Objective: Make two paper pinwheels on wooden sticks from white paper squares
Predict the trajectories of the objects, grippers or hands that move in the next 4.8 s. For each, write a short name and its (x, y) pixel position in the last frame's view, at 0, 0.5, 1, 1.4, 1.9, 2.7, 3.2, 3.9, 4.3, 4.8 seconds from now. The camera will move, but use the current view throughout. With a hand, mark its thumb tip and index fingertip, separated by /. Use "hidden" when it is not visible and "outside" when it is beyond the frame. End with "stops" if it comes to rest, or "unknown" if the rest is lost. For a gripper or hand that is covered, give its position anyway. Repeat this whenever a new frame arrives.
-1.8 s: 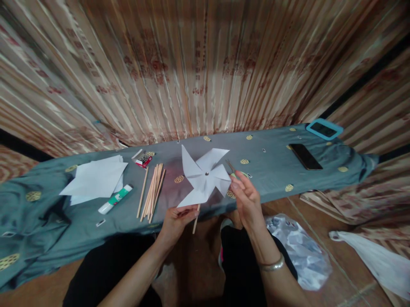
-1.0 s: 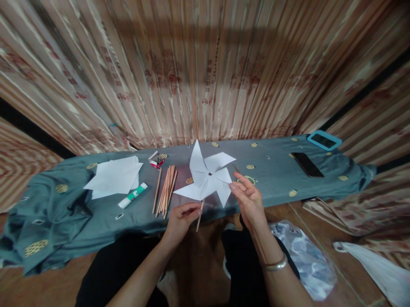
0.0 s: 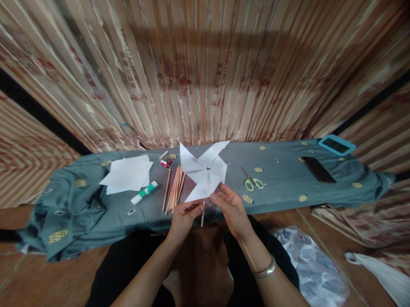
left hand: (207, 207)/(204, 201) (207, 213)/(204, 208) (207, 212)/(204, 208) (207, 212)/(205, 207) (206, 211)/(204, 206) (205, 214)/(202, 208) (205, 215)/(203, 208) (205, 211)/(203, 206) stops
right hand: (212, 194)/(212, 184) (238, 184)/(242, 174) (227, 188)/(230, 181) (214, 195)/(216, 187) (212, 195)/(213, 187) (237, 182)/(249, 169) (232, 187)/(238, 176) (208, 201)/(209, 184) (201, 197)/(202, 187) (223, 184)/(230, 174)

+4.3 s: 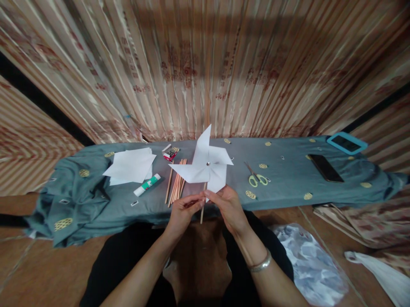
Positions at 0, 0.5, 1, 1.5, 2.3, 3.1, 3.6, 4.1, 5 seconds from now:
white paper pinwheel on wooden stick: (208, 165) (208, 167) (212, 169) (213, 169) (208, 166) (221, 175) (220, 175) (216, 171) (207, 162)
left hand: (206, 203)/(203, 197) (206, 206)/(202, 200) (208, 208)/(205, 203) (210, 208)/(207, 202) (208, 205)/(204, 200) (211, 213)/(209, 209) (211, 211)/(208, 206) (211, 209)/(208, 204) (214, 200)/(209, 196)
right hand: (204, 191)/(206, 181) (228, 179)/(234, 169) (226, 182)/(231, 170) (223, 184)/(228, 171) (217, 187)/(222, 174) (242, 179)/(247, 168) (240, 181)/(244, 170) (231, 184)/(234, 174) (216, 188)/(217, 186)

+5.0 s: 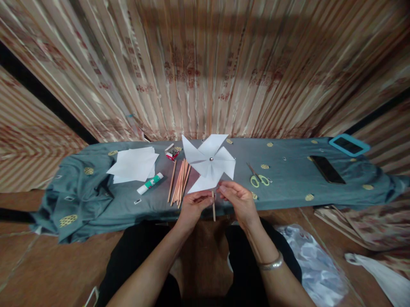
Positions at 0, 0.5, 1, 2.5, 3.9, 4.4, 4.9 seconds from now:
white paper pinwheel on wooden stick: (211, 161) (205, 150) (215, 142) (267, 140) (284, 143) (288, 145) (287, 144)
left hand: (217, 200)/(212, 195) (216, 186)/(212, 182) (218, 179)/(215, 175) (224, 181)/(221, 176) (222, 185)/(221, 181) (221, 185)/(221, 182) (218, 187)/(218, 183)
right hand: (220, 188)/(220, 185) (215, 193)/(214, 191) (216, 189)/(213, 191) (274, 173)/(272, 175) (291, 163)/(297, 161) (297, 163)/(302, 161) (292, 161)/(293, 162)

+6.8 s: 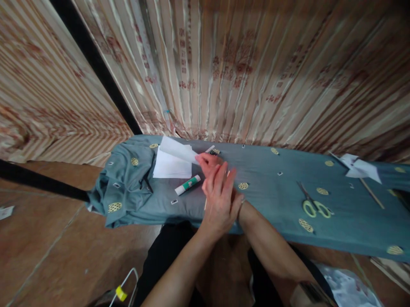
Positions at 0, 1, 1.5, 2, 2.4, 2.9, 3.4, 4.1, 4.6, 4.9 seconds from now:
white paper square: (177, 150) (256, 204) (252, 193) (247, 190) (245, 191) stops
left hand: (242, 194)/(236, 170) (242, 210)/(253, 205) (240, 208)/(245, 188) (248, 217)/(257, 202) (250, 227)/(251, 204) (249, 228)/(249, 205) (248, 227)/(249, 206) (246, 224)/(250, 206) (226, 235)/(235, 215) (231, 231)/(236, 212)
right hand: (197, 161)/(202, 169) (275, 223)/(265, 210) (264, 200)/(264, 186) (259, 193)/(255, 185) (259, 194)/(255, 187) (256, 196)/(254, 187) (271, 198)/(276, 184) (270, 209)/(260, 202) (276, 205)/(266, 198) (260, 202)/(262, 189)

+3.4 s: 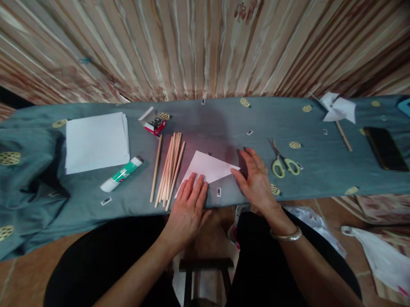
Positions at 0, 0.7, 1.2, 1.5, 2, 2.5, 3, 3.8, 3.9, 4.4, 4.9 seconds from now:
white paper square: (203, 168) (206, 168) (204, 172) (202, 171) (205, 168) (222, 175) (229, 181) (229, 185) (229, 177) (227, 172) (226, 171)
bunch of wooden sticks: (171, 169) (171, 169) (171, 169) (171, 169) (169, 154) (167, 162) stops
left hand: (208, 208)/(208, 184) (205, 205)/(208, 185) (181, 224)/(188, 202) (186, 220)/(188, 199) (190, 186)/(190, 164) (207, 198)/(219, 178) (208, 184)/(220, 175) (209, 197)/(216, 192) (209, 194)/(213, 189) (205, 181)/(207, 176) (205, 177)/(205, 167)
right hand: (234, 169)/(239, 150) (231, 184)/(221, 176) (238, 177)/(228, 170) (221, 177)/(224, 160) (223, 175)/(223, 162) (236, 190)/(231, 172) (253, 197)/(243, 195) (247, 198)/(236, 193) (246, 195)/(238, 189) (246, 178)/(244, 179) (248, 173)/(249, 162)

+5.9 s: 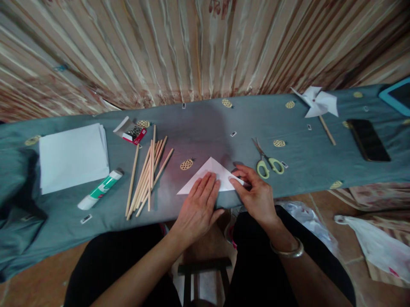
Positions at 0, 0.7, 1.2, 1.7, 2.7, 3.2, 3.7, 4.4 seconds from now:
left hand: (225, 211)/(220, 183) (225, 211)/(220, 183) (225, 210)/(221, 183) (222, 209)/(219, 182) (185, 216)/(186, 191) (179, 220)/(178, 197) (209, 216)/(213, 194) (187, 221)/(192, 198)
right hand: (233, 179)/(235, 167) (222, 185)/(231, 165) (222, 189)/(231, 168) (249, 186)/(256, 165) (229, 201)/(218, 192) (227, 199)/(216, 191) (218, 196)/(207, 184) (202, 187)/(205, 167)

